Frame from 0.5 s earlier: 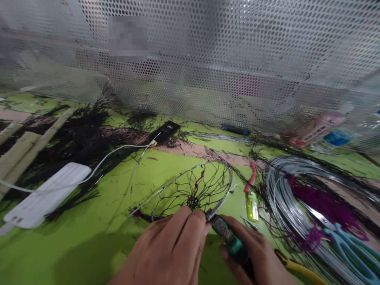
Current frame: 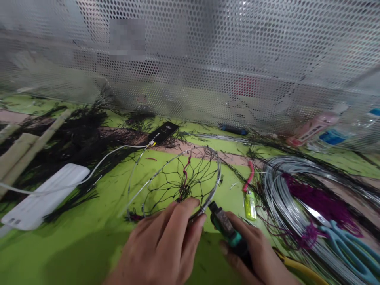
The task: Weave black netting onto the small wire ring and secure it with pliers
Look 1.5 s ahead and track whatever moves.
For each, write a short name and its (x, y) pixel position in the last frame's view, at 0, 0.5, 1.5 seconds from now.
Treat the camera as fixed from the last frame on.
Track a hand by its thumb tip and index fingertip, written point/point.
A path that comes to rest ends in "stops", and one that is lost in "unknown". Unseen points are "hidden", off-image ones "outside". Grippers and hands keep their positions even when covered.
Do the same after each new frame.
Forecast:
wire ring with black netting: (183, 186) (188, 195) hidden
green and black handled pliers: (235, 239) (235, 247) (213, 225)
left hand: (198, 218)/(199, 207) (191, 237)/(199, 216) unknown
right hand: (226, 248)/(214, 218) (232, 263)/(213, 222) (205, 231)/(195, 207)

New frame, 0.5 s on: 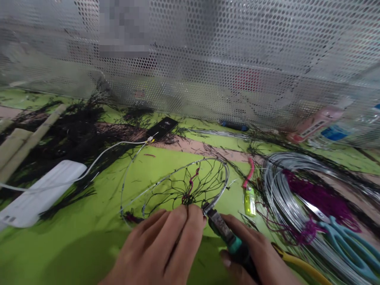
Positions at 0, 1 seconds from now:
green and black handled pliers: (234, 244) (212, 222)
right hand: (230, 260)/(212, 219) (203, 228)/(193, 204)

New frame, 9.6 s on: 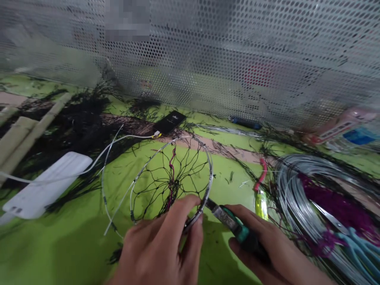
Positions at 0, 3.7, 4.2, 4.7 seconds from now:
wire ring with black netting: (172, 184) hidden hidden (161, 183)
green and black handled pliers: (240, 232) (193, 202) (194, 201) (206, 190)
right hand: (242, 240)/(219, 204) (181, 203)/(166, 185) (184, 209)/(168, 185) (216, 195)/(191, 187)

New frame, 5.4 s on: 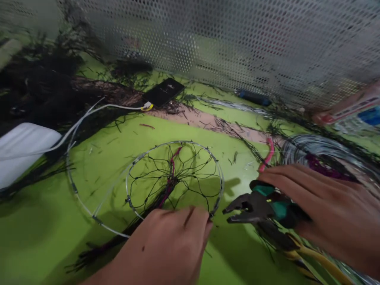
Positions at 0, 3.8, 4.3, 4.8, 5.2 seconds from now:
wire ring with black netting: (175, 180) (178, 173) (177, 171) (173, 165) (171, 163)
green and black handled pliers: hidden hidden hidden (271, 224) (243, 209)
left hand: (194, 227)/(201, 241) (187, 218)/(199, 225) (204, 206)/(210, 188) (200, 208)/(203, 214) (199, 214)/(207, 223)

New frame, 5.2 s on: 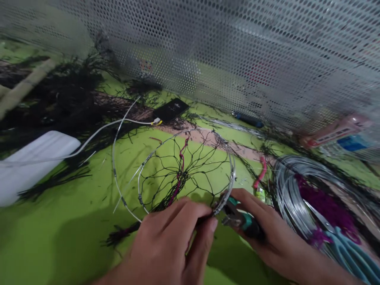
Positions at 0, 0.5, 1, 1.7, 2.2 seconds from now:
green and black handled pliers: (240, 219) (235, 216) (243, 221) (239, 213) (217, 191)
left hand: (207, 216)/(213, 225) (205, 216)/(204, 231) (216, 212)/(211, 236) (208, 214)/(213, 220) (197, 227)/(208, 223)
right hand: (244, 225)/(224, 196) (236, 223)/(219, 205) (260, 236)/(229, 204) (252, 224)/(228, 200) (209, 191)/(201, 167)

